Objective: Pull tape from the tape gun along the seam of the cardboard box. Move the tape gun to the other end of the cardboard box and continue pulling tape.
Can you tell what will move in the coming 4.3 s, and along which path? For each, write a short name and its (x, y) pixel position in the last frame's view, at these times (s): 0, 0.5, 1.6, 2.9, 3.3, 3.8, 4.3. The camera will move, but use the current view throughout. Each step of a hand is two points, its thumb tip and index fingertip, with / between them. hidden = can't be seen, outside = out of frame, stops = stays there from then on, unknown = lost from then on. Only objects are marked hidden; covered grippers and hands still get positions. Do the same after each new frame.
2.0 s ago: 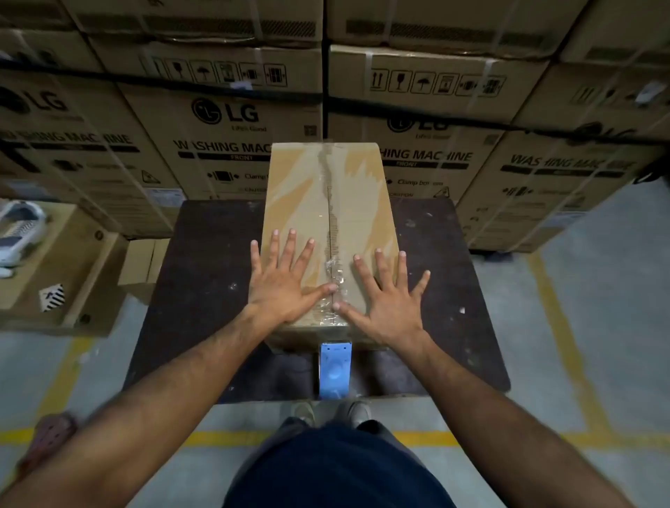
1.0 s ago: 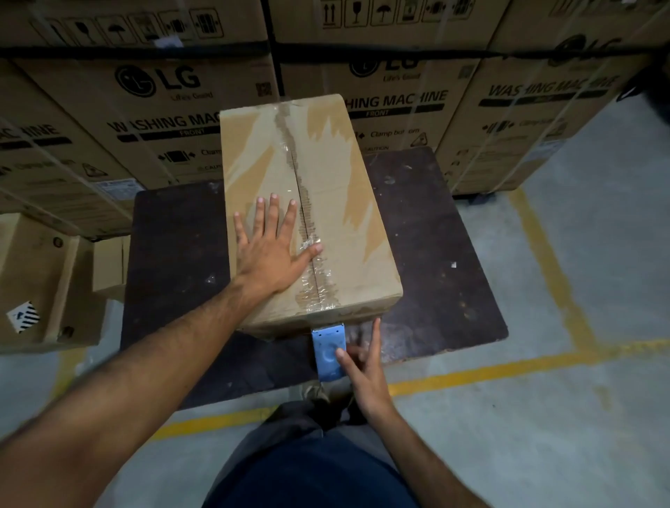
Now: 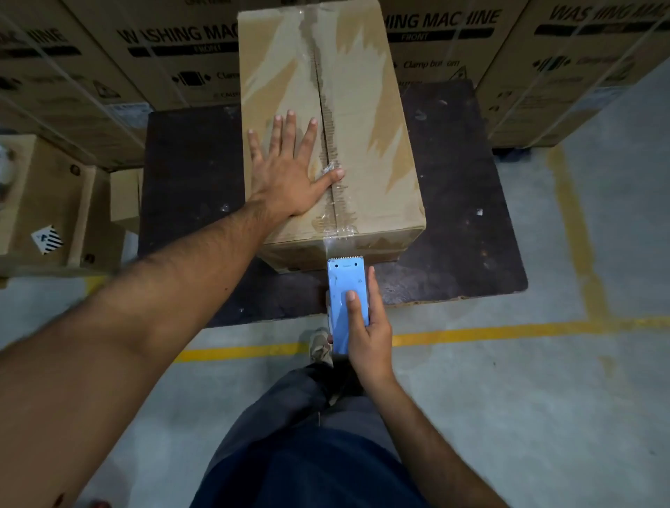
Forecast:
blue tape gun with clear tape roll: (347, 304) (349, 312) (353, 303) (337, 246) (327, 151) (329, 116) (329, 125)
left hand: (341, 167)/(310, 119) (342, 166)/(310, 118) (354, 220)/(344, 154) (333, 255)/(351, 182) (320, 164)/(333, 130) (328, 137)/(290, 127) (346, 128)/(334, 175)
right hand: (354, 289)/(374, 266) (356, 283)/(354, 278) (365, 288)/(383, 265) (350, 226)/(375, 184) (343, 118)/(357, 78) (310, 106)/(322, 89) (314, 96)/(314, 61)

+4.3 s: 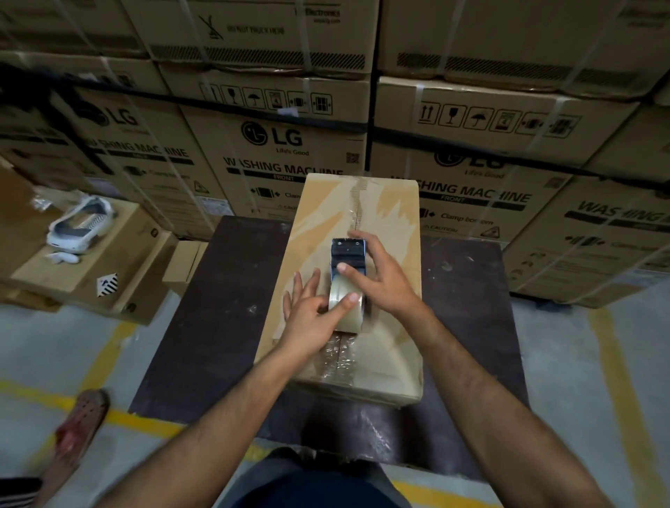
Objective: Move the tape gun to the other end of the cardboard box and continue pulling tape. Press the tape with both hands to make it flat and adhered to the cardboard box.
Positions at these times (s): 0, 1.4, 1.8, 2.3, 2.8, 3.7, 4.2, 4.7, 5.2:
left hand: (359, 295)/(343, 326) (360, 319)/(352, 312) (354, 309)/(348, 301) (350, 275)/(347, 283) (338, 236)/(336, 247) (344, 235)/(351, 232) (341, 238)/(351, 236) (339, 234)/(351, 235) (349, 229)/(345, 215)
right hand: (340, 264)/(348, 235) (351, 217)/(350, 211) (346, 211)/(343, 205) (351, 222)/(353, 216) (351, 223)/(352, 217) (349, 238)/(350, 228) (349, 242)/(350, 233) (351, 239)/(348, 231) (354, 238)/(349, 231)

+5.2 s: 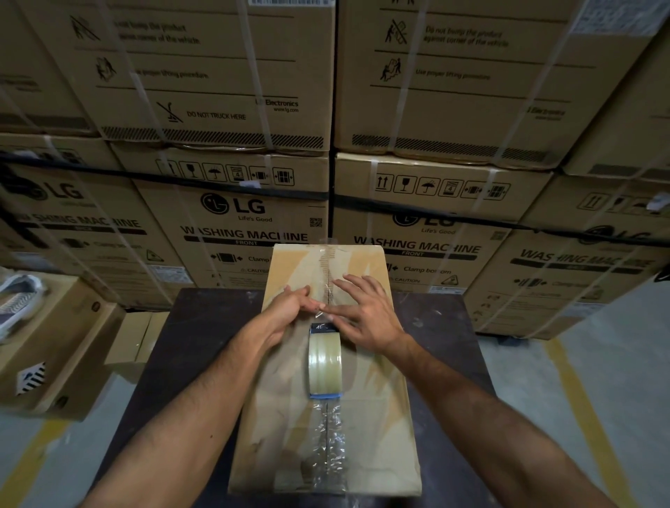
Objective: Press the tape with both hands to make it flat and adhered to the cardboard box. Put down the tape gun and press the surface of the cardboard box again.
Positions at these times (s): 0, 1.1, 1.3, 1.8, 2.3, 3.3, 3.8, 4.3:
blue tape gun with clear tape roll: (325, 361) (325, 361) (325, 361) (325, 361) (319, 358) (448, 369) (438, 405) (439, 417)
left hand: (324, 305)/(317, 288) (320, 305)/(323, 307) (319, 305)/(324, 309) (309, 306)/(324, 286) (291, 354)/(288, 323) (297, 359)/(288, 328) stops
right hand: (330, 315)/(324, 307) (327, 306)/(322, 306) (330, 308)/(322, 306) (343, 316)/(325, 296) (294, 356)/(327, 307) (450, 382)/(465, 353) (432, 415)/(446, 386) (426, 344)/(448, 319)

